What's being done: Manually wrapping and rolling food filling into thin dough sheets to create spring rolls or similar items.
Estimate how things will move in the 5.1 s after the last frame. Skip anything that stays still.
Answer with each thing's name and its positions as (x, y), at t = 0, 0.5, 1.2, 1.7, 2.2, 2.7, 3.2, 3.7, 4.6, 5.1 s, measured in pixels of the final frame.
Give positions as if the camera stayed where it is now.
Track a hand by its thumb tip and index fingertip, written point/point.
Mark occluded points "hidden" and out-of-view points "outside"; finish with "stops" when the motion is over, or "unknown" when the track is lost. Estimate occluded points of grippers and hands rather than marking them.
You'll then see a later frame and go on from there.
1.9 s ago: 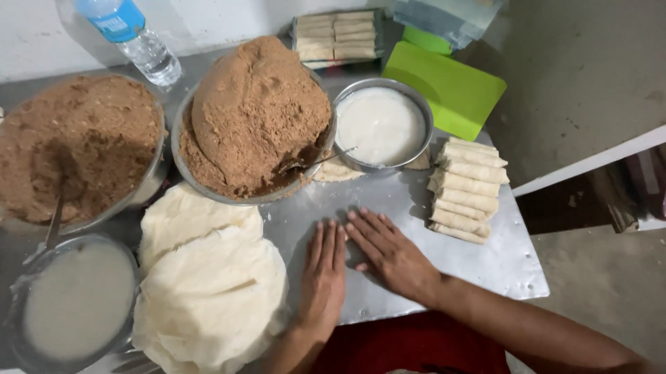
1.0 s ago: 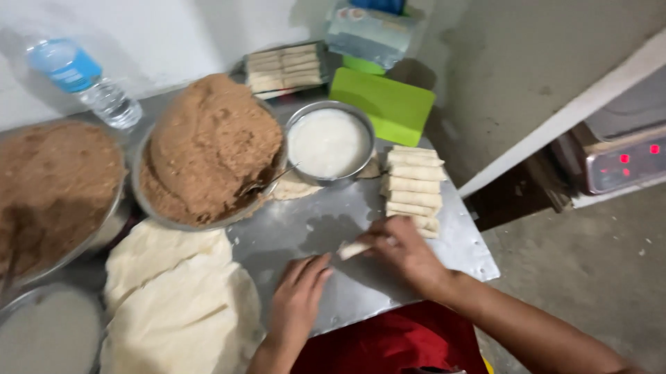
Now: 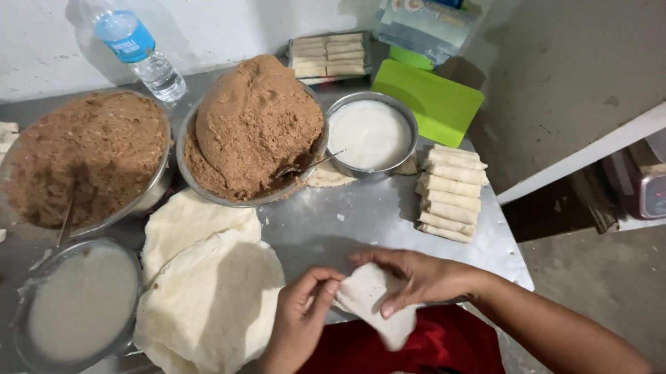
thin round spring roll wrapper: (375, 299) (353, 271) (341, 263) (339, 260) (338, 264) (338, 264) (338, 264) (344, 254) (342, 262) (342, 262)
metal spoon: (309, 166) (309, 166) (309, 166) (309, 166) (309, 166) (286, 168) (332, 214) (383, 248) (300, 169) (318, 163)
dollop of brown filling: hidden hidden hidden hidden hidden hidden (298, 232) (348, 280) (343, 282) (343, 282)
left hand: (331, 284)/(339, 284) (301, 281)/(311, 266) (352, 326)/(350, 311) (343, 322)/(350, 310) (322, 321)/(322, 303) (248, 276)/(241, 261) (291, 281)/(283, 262) (365, 293)/(340, 251) (332, 321)/(336, 307) (326, 294)/(328, 300)
right hand: (382, 315)/(357, 271) (389, 181)/(381, 176) (349, 271)/(334, 222) (338, 253)/(330, 209) (331, 199)/(311, 197) (307, 168)/(294, 166) (343, 203)/(339, 202) (391, 242)/(405, 233) (312, 188)/(303, 174) (293, 234)/(265, 236)

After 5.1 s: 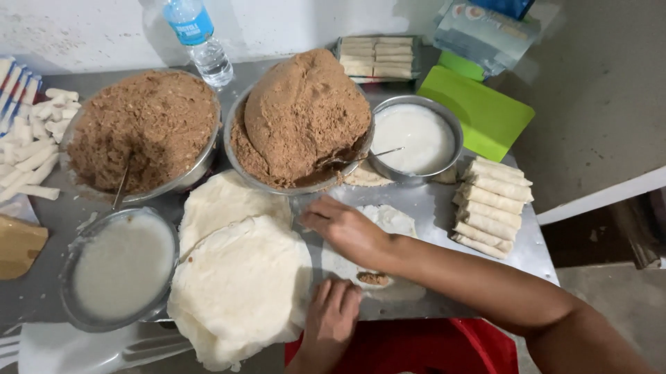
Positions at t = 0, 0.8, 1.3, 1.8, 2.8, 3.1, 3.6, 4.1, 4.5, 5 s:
thin round spring roll wrapper: (375, 255) (374, 240) (373, 240) (388, 257) (380, 257) (380, 252) (378, 246) (373, 235) (373, 230) (378, 243)
left hand: (355, 286)/(356, 292) (373, 279)/(371, 270) (351, 280)/(349, 269) (360, 291)/(361, 283) (376, 284)/(367, 270) (370, 291)/(379, 276) (367, 272)/(371, 258) (364, 274)/(371, 250) (369, 241)/(361, 208) (372, 252)/(373, 240)
right hand: (331, 223)/(304, 221) (383, 272)/(380, 260) (404, 260)/(395, 252) (421, 270)/(411, 258) (396, 273)/(397, 266) (405, 285)/(393, 272) (399, 267)/(388, 254) (391, 269)/(379, 242) (369, 259)/(367, 203) (382, 253)/(381, 231)

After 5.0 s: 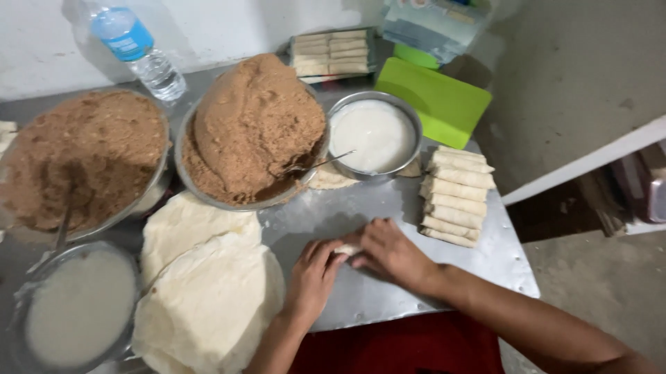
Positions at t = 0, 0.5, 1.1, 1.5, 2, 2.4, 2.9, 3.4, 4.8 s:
thin round spring roll wrapper: (347, 249) (463, 193) hidden hidden hidden hidden hidden hidden hidden
thin round spring roll wrapper: (208, 310) (208, 310) (293, 307) (340, 251) (343, 251) (340, 253) (341, 255) (328, 262) (332, 280)
small bunch of stuck-together wrappers: hidden (214, 300) (291, 308) (320, 262) (327, 262) (322, 264) (327, 271) (320, 283) (333, 301)
left hand: (344, 258)/(344, 245) (202, 267)/(186, 262) (260, 289)/(254, 296) (297, 275)/(284, 259) (300, 278)/(302, 275) (310, 284)/(296, 267) (301, 292)/(297, 272) (291, 271)/(288, 261) (293, 279)/(291, 280)
right hand: (352, 260)/(348, 236) (455, 209)/(452, 188) (325, 284)/(311, 252) (317, 300)/(324, 269) (313, 288)/(319, 277) (316, 284)/(315, 282) (312, 291)/(311, 266) (321, 271)/(317, 269) (338, 246)/(335, 245)

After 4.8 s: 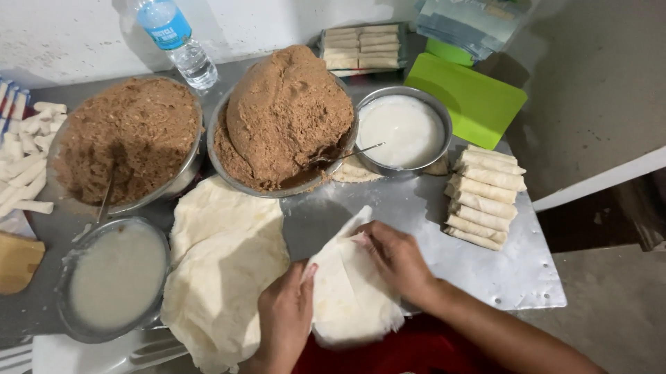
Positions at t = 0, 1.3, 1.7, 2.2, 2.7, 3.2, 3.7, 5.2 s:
thin round spring roll wrapper: (352, 275) (367, 254) (361, 251) (360, 258) (357, 254) stops
small bunch of stuck-together wrappers: (352, 296) (229, 299) stops
metal spoon: (347, 155) (347, 155) (347, 155) (347, 155) (339, 162) (334, 154) (313, 175) (359, 206)
dollop of brown filling: hidden hidden hidden hidden hidden hidden (290, 183) (360, 269)
left hand: (314, 272)/(312, 272) (340, 275)/(325, 255) (358, 318)/(349, 302) (350, 330)/(345, 309) (312, 310)/(310, 293) (257, 265)/(242, 248) (258, 265)/(247, 249) (341, 296)/(344, 290)
right hand: (360, 242)/(357, 241) (413, 153)/(410, 148) (398, 175)/(389, 168) (340, 252)/(325, 215) (343, 183)/(343, 182) (377, 157)/(348, 153) (347, 167)/(326, 164) (384, 204)/(384, 199)

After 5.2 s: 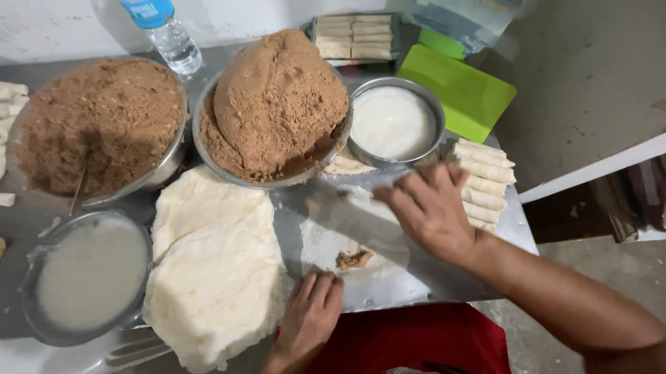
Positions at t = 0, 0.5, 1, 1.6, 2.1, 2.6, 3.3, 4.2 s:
thin round spring roll wrapper: (352, 239) (346, 211) (349, 222) (368, 244) (379, 253) (368, 246) (367, 239) (370, 232)
metal spoon: (354, 194) (342, 142) stops
left hand: (335, 286)/(338, 279) (339, 235)/(338, 227) (328, 261)/(330, 251) (349, 283)/(348, 274) (359, 296)/(360, 281) (363, 284)/(364, 268) (353, 264)/(359, 253) (353, 243)/(354, 231)
right hand: (382, 191)/(382, 186) (350, 232)/(352, 226) (375, 245)/(379, 242) (410, 257)/(395, 246) (428, 284)/(419, 268) (390, 276)/(385, 267) (384, 252)/(376, 246) (378, 233)/(371, 222)

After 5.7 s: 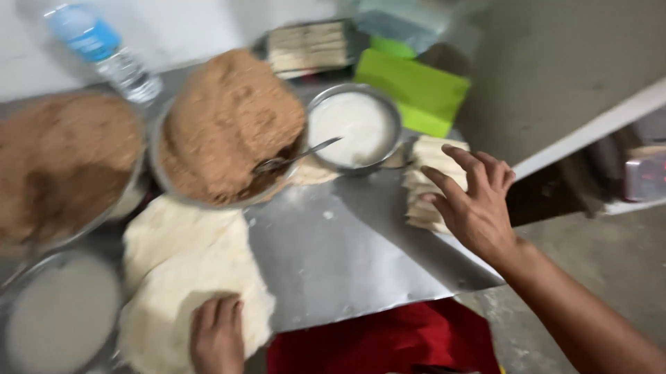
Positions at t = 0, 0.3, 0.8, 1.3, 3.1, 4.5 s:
thin round spring roll wrapper: hidden hidden (194, 322) (322, 279) (358, 265) (321, 250)
small bunch of stuck-together wrappers: (195, 317) (195, 317) (195, 317) (320, 284) (188, 326) (178, 322)
left hand: (244, 303)/(238, 296) (257, 312)/(251, 306) (251, 311)/(249, 308) (241, 281)/(249, 291) (190, 306)/(174, 272) (320, 329)/(322, 306)
right hand: (420, 197)/(424, 173) (327, 284)/(324, 261) (303, 297)/(285, 270) (320, 244)/(310, 224) (344, 266)/(350, 272) (304, 270)/(314, 263)

